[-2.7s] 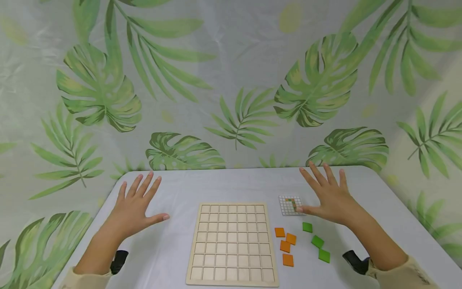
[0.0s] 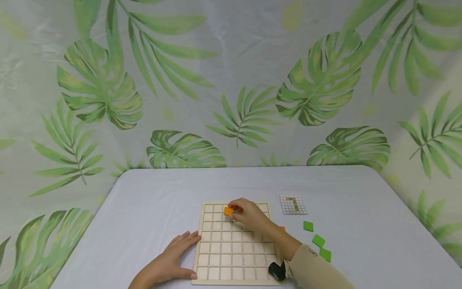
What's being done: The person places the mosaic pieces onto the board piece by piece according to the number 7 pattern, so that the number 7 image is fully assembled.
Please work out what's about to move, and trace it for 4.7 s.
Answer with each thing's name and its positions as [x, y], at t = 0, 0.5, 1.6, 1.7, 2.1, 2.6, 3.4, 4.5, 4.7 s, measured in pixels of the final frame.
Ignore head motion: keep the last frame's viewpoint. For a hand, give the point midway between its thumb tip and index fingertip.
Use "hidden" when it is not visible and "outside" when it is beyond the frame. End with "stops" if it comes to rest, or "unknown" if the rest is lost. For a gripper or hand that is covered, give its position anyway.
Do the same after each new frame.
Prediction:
green square tile: [308, 226] [308, 226] [308, 226] [308, 226] [308, 226] [303, 219] [241, 206] [236, 216] [236, 216]
right hand: [232, 210] [230, 215] [287, 214] [293, 215] [305, 221] [303, 218] [243, 205] [242, 210] [255, 210]

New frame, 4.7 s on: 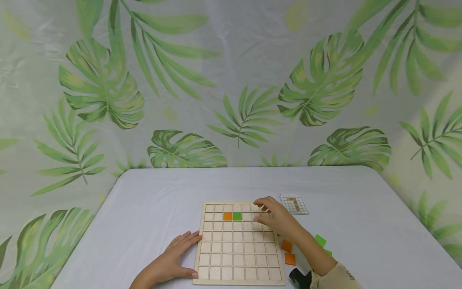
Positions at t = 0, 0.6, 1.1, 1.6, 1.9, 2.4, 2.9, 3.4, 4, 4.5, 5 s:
orange square tile: hidden [282, 231] [279, 220] [252, 207] [246, 214] stops
green square tile: [320, 240] [320, 240] [320, 240] [320, 240] [320, 240] [320, 240] [320, 240] [320, 240] [318, 236] [283, 216] [251, 219]
right hand: [256, 210] [282, 228] [281, 220] [255, 207] [249, 213] [250, 214] [280, 211] [313, 230] [316, 235] [283, 216] [251, 219]

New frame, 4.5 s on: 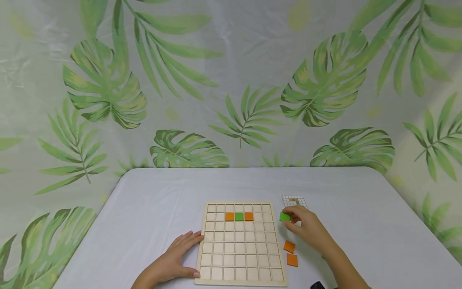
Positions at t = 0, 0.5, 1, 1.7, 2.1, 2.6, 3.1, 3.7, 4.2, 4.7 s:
green square tile: [285, 217] [253, 219] [250, 225] stops
orange square tile: [289, 246] [289, 246] [289, 246] [289, 246] [289, 246] [289, 246] [291, 240] [281, 232] [253, 230] [250, 236]
right hand: [285, 217] [253, 220] [250, 224] [257, 222] [261, 220] [290, 237] [292, 240] [283, 232] [255, 229] [252, 235]

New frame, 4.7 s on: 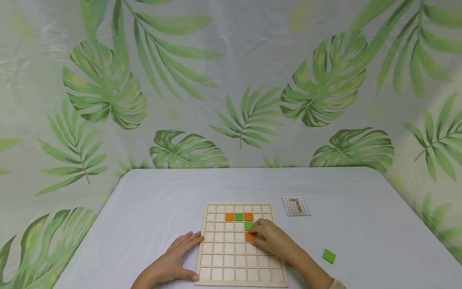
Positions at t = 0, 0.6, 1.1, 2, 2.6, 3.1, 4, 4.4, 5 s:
green square tile: [329, 256] [329, 256] [329, 256] [319, 250] [265, 241] [252, 247] stops
orange square tile: [292, 260] [292, 260] [292, 260] [292, 260] [292, 260] [292, 260] [292, 260] [292, 260] [273, 254]
right hand: [252, 236] [270, 230] [314, 242] [318, 250] [266, 241] [252, 246] [284, 249] [294, 260] [276, 254]

